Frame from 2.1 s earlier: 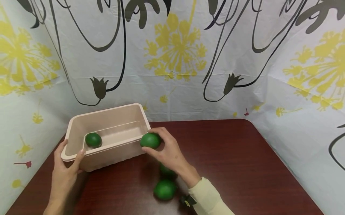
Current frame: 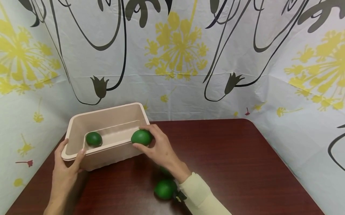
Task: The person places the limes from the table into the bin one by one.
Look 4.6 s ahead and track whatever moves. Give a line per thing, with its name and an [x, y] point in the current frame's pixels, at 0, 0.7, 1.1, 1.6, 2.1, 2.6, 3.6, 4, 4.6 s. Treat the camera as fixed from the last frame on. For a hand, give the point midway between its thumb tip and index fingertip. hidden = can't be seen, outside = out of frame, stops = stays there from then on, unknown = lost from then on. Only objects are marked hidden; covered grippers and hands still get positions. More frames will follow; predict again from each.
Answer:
green lime: [142, 138] [140, 135] [139, 133] [138, 131] [138, 129] [139, 129] [123, 136] stops
right hand: [139, 137] [137, 135] [135, 132] [135, 130] [135, 128] [136, 128] [143, 132] [147, 133] [152, 137]

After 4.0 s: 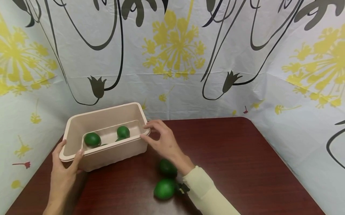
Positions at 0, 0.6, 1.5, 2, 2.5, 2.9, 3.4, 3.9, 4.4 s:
right hand: [145, 133] [150, 137] [159, 144] [161, 146] [163, 152] [164, 158] [165, 164] stops

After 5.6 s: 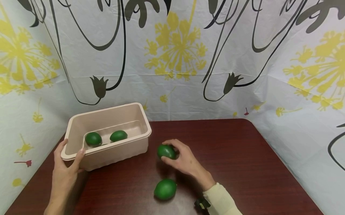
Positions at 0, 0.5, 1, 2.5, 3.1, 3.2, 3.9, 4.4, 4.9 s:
green lime: [167, 152] [165, 149] [163, 147] [153, 139] [149, 138] [148, 138] [147, 136] [144, 133] [141, 131]
right hand: [165, 152] [164, 149] [162, 147] [153, 138] [149, 137] [148, 137] [147, 134] [143, 134] [141, 131]

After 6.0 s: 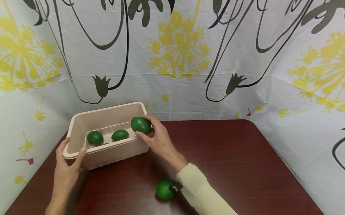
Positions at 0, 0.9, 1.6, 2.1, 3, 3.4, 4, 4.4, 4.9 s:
green lime: [141, 125] [139, 124] [136, 135] stops
right hand: [142, 124] [140, 123] [141, 126] [144, 130] [154, 142] [157, 149] [161, 156] [164, 159] [167, 168]

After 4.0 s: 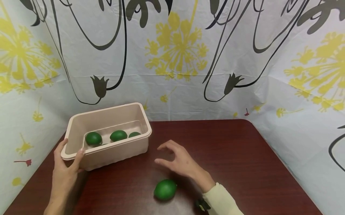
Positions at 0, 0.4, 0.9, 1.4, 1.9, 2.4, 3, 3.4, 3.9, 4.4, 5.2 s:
green lime: [165, 190] [165, 190] [165, 190] [165, 190] [165, 190] [165, 190] [166, 187] [166, 180] [164, 168] [164, 159] [163, 154]
right hand: [159, 156] [163, 159] [166, 168] [167, 178] [165, 189] [164, 193] [164, 188] [164, 181] [163, 168] [164, 160] [163, 154]

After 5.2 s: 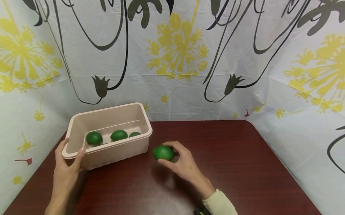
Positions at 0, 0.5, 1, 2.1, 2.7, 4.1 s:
green lime: [163, 153] [161, 151] [160, 148] [152, 144] [150, 141] [143, 135]
right hand: [163, 154] [161, 151] [160, 148] [151, 144] [150, 141] [144, 135]

